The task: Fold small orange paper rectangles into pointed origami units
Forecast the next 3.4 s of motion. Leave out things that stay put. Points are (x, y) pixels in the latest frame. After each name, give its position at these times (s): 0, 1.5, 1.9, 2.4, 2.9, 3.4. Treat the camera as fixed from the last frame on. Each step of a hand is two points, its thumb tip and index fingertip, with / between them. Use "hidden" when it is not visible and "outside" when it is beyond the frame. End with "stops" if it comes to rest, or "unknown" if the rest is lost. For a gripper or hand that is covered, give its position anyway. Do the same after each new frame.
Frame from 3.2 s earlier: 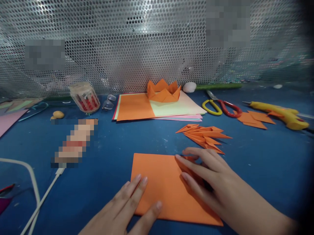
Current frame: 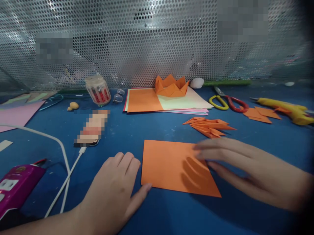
orange paper sheet: (177, 167) (211, 178) (208, 183) (204, 175) (198, 169) (198, 168)
left hand: (140, 175)/(137, 176) (163, 176)/(175, 156) (191, 163)/(178, 150) (178, 156)/(175, 156) (180, 153)/(176, 153) (178, 155)/(173, 158)
right hand: (195, 164)/(178, 157) (209, 144)/(194, 134) (221, 145)/(201, 143) (225, 142)/(205, 141) (223, 145)/(202, 144) (220, 148)/(202, 145)

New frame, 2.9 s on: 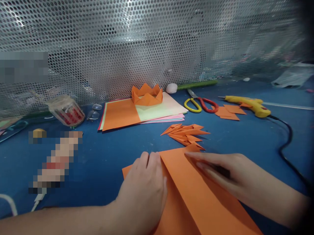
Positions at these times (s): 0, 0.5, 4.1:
orange paper sheet: (179, 193) (179, 192) (159, 195)
left hand: (159, 176)/(157, 173) (157, 178)/(155, 181) outside
right hand: (198, 161)/(180, 160) (196, 164)/(180, 160) (195, 120)/(189, 119)

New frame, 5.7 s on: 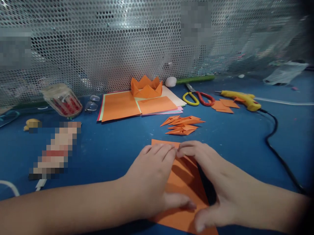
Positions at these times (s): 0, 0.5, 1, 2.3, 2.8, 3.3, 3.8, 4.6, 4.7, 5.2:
orange paper sheet: (182, 186) (181, 165) (180, 162) (184, 151) (185, 152) (188, 158) (190, 161) (203, 176) (204, 176) (189, 152)
left hand: (198, 210)/(179, 153) (174, 161)/(181, 146) (179, 152)/(175, 148) (191, 161)/(172, 136) (205, 158)/(172, 151) (208, 163)/(168, 156) (206, 164)/(166, 150) (208, 178)/(168, 158) (208, 177)/(168, 157) (202, 155)/(163, 146)
right hand: (186, 224)/(173, 160) (178, 154)/(183, 156) (180, 148)/(178, 142) (186, 138)/(183, 141) (180, 156)/(180, 155) (182, 153)/(181, 155) (186, 150)/(184, 155) (195, 137)/(202, 147) (196, 136)/(204, 146) (192, 139)/(200, 147)

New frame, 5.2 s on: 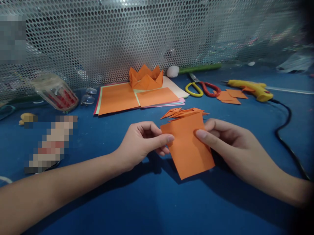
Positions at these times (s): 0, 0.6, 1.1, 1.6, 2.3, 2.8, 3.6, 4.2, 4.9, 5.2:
orange paper sheet: (188, 146) (189, 140) (189, 139) (187, 152) (201, 170) (210, 194) (196, 187) (198, 195) (170, 145) (185, 157)
left hand: (205, 150)/(158, 139) (196, 144)/(157, 137) (204, 166)/(177, 145) (180, 135)/(168, 122) (187, 157)/(182, 144) (196, 160)/(183, 167) (180, 150)/(175, 159) (184, 164)/(177, 166) (159, 128)/(153, 133) (175, 142)/(170, 143)
right hand: (193, 131)/(202, 140) (193, 128)/(189, 139) (190, 125)/(196, 145) (192, 135)/(197, 151) (181, 142)/(190, 148) (175, 158)/(184, 167) (186, 157)/(197, 165) (185, 162)/(189, 166) (196, 139)/(213, 146) (181, 150)/(190, 154)

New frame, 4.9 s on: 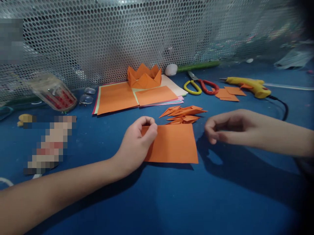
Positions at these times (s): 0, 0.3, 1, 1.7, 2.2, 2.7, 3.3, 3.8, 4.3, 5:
orange paper sheet: (170, 144) (185, 155) (212, 126) (183, 187) (188, 189) (195, 171) (193, 173) (195, 174) (196, 173) (207, 154)
left hand: (159, 127)/(153, 131) (175, 140)/(170, 141) (173, 139)/(160, 142) (196, 158)/(191, 153) (198, 147)/(169, 146) (171, 147)/(176, 147) (172, 149)/(175, 142) (175, 152)/(177, 141) (179, 157)/(180, 147) (201, 190)/(180, 149)
right hand: (196, 137)/(213, 143) (182, 148)/(190, 151) (218, 105)/(214, 114) unknown

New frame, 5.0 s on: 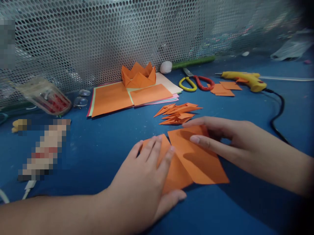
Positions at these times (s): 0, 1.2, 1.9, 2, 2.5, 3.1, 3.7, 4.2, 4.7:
orange paper sheet: (198, 155) (200, 152) (199, 147) (198, 146) (197, 141) (183, 150) (173, 149) (179, 145) (180, 146)
small orange paper rectangle: (167, 163) (162, 160) (161, 159) (161, 159) (163, 162) (147, 172) stops
left hand: (191, 194)/(172, 151) (187, 232)/(178, 161) (189, 228)/(190, 171) (189, 232)/(190, 172) (195, 206)/(186, 161) (178, 158)/(178, 152) (200, 168)/(164, 150) (196, 164)/(163, 149) (196, 167)/(165, 152)

